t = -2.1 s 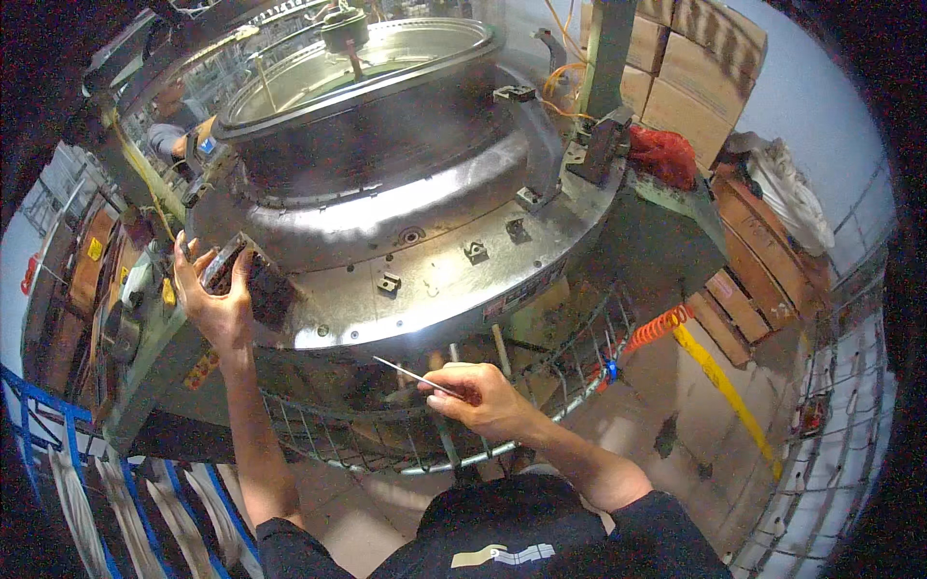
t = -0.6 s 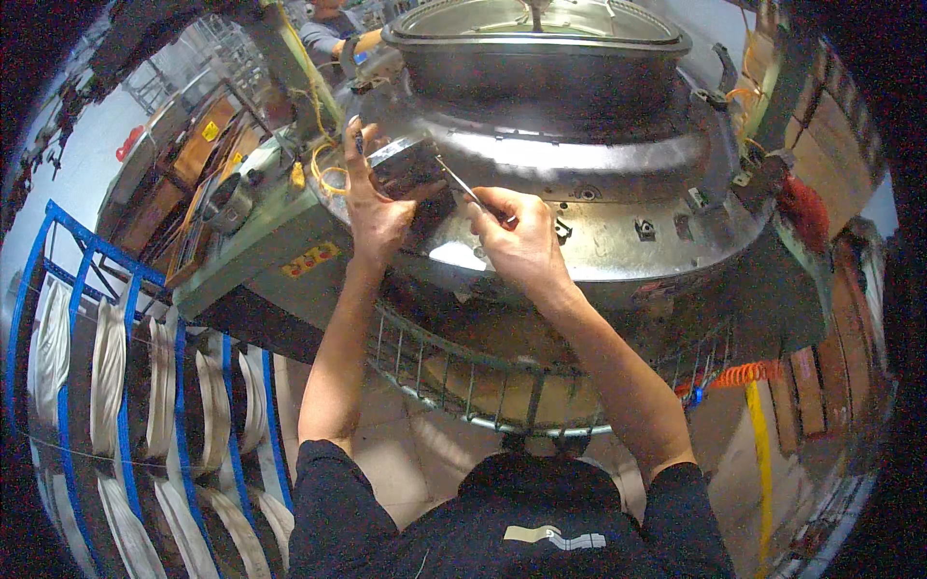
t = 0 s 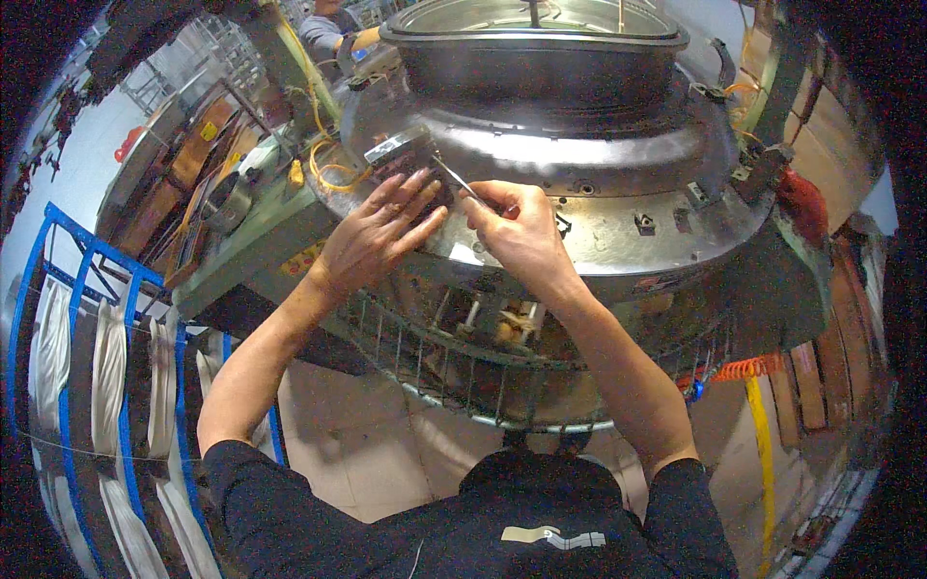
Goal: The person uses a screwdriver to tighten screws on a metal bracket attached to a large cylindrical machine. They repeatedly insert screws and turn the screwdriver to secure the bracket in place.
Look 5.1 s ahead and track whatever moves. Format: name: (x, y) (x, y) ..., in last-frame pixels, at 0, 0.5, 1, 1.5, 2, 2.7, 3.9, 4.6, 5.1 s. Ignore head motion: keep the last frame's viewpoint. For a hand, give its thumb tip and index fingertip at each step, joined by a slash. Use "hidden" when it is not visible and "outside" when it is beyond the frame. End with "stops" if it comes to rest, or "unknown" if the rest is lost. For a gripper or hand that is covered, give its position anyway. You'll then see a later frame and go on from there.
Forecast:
red T-handle hex key: (482, 201) (487, 202) (478, 203) (474, 202) (463, 186) (489, 240) (487, 242) (478, 256) (562, 396)
small metal cam block: hidden hidden hidden hidden hidden hidden hidden (439, 161) (522, 291)
left hand: (406, 235)/(438, 202) (398, 222)/(433, 188) (380, 217)/(403, 190) (436, 189)/(368, 115) (437, 197)/(370, 117) (453, 195)/(474, 159) (447, 183)/(466, 148) (429, 170)/(446, 137) (517, 297)/(505, 271)
right hand: (465, 199)/(461, 199) (472, 201)/(464, 202) (457, 200)/(458, 199) (450, 196)/(441, 197) (471, 233)/(476, 212) (466, 211)/(471, 218) (454, 206)/(452, 215) (449, 220)/(463, 221) (538, 350)/(525, 335)

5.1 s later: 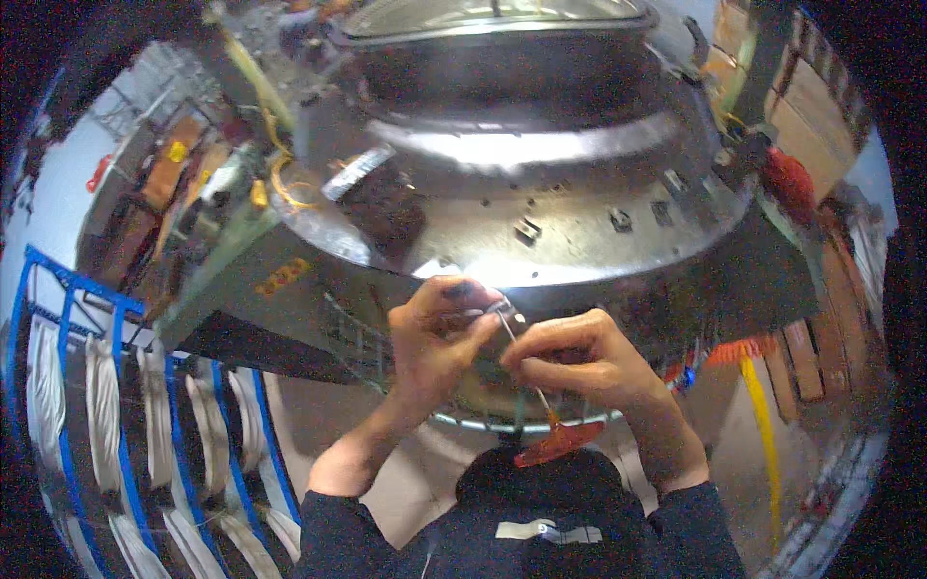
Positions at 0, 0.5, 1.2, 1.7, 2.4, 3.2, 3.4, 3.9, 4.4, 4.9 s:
red T-handle hex key: (550, 418) (690, 452) (727, 512) (729, 522) (736, 402) (644, 232) (674, 207) (684, 210) (680, 187) (742, 225)
small metal cam block: (501, 307) (641, 436) (701, 484) (710, 493) (695, 328) hidden hidden hidden (631, 245) (636, 243)
small metal cam block: (662, 213) (662, 213) (662, 213) (662, 213) (662, 213) (662, 213) (645, 214) (596, 219) (538, 226) (553, 283)
left hand: (496, 314)/(481, 288) (639, 448)/(647, 412) (694, 494)/(712, 463) (701, 501)/(726, 473) (690, 344)/(698, 318) (633, 197)/(642, 173) (648, 196)/(654, 175) (556, 200)/(548, 174) (536, 248)/(543, 203) (558, 294)/(544, 256)
right hand: (522, 373)/(508, 357) (659, 441)/(663, 432) (717, 494)/(727, 487) (721, 503)/(735, 494) (710, 357)/(712, 335) (636, 245)/(637, 234) (640, 237)/(635, 227) (650, 242)/(648, 229) (651, 219)/(646, 213) (666, 231)/(657, 232)

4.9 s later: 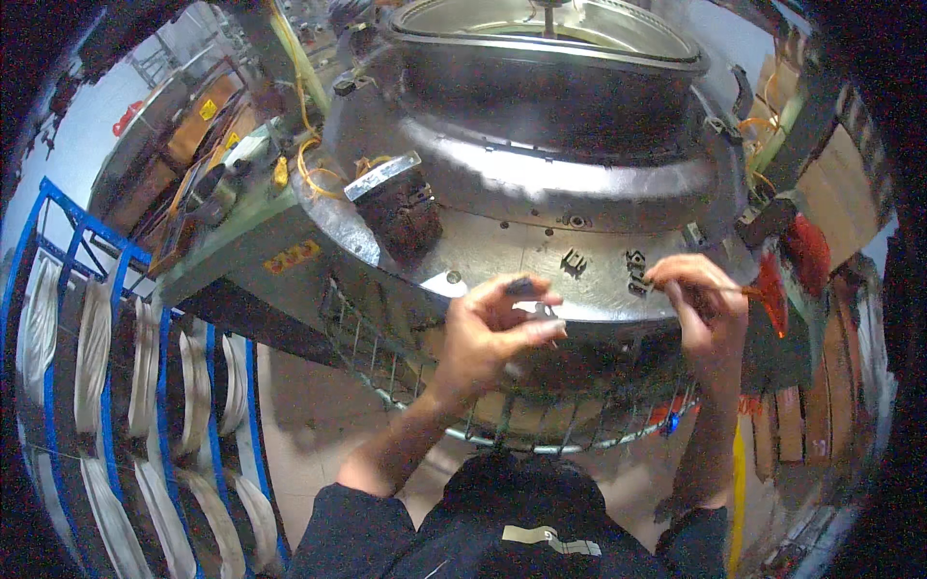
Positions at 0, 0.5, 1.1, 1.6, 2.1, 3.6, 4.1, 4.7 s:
red T-handle hex key: (744, 291) (681, 498) outside outside outside (669, 485) (683, 483) (777, 416)
small metal cam block: (547, 314) (595, 462) (633, 556) (647, 575) (646, 577) (652, 268) hidden hidden
left hand: (550, 325)/(544, 285) (584, 453)/(594, 429) (626, 554)/(643, 528) (635, 576)/(654, 551) outside/(655, 554) (634, 284)/(656, 257) (660, 288)/(678, 256) (799, 184)/(802, 182)
right hand: (667, 283)/(658, 283) (631, 479)/(625, 477) (661, 572)/(659, 568) outside outside (620, 461)/(616, 456) (647, 459)/(645, 453) (752, 405)/(750, 399)

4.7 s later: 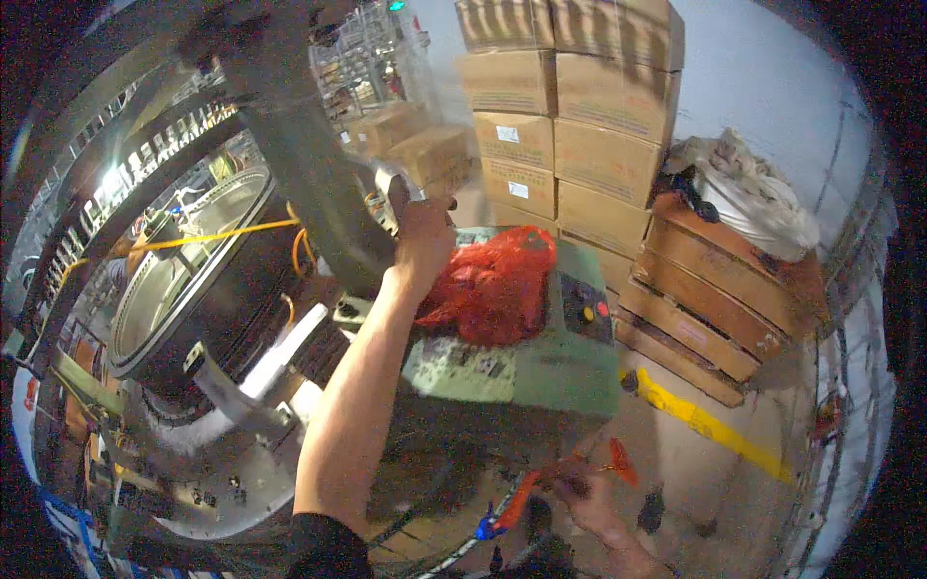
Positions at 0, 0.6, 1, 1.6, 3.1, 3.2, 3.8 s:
red T-handle hex key: (607, 468) (649, 422) (644, 438) outside outside outside (169, 516)
small metal cam block: hidden hidden (493, 407) outside (200, 564) (196, 562) (130, 487)
left hand: (436, 220)/(446, 209) (454, 240)/(457, 225) (492, 414)/(476, 390) outside/(373, 578) (211, 577)/(196, 559) (207, 574)/(191, 557) (137, 489)/(120, 483)
right hand: (551, 484)/(546, 480) (601, 449)/(599, 446) (583, 472)/(577, 465) outside outside/(206, 576) outside/(199, 574) (142, 501)/(138, 495)

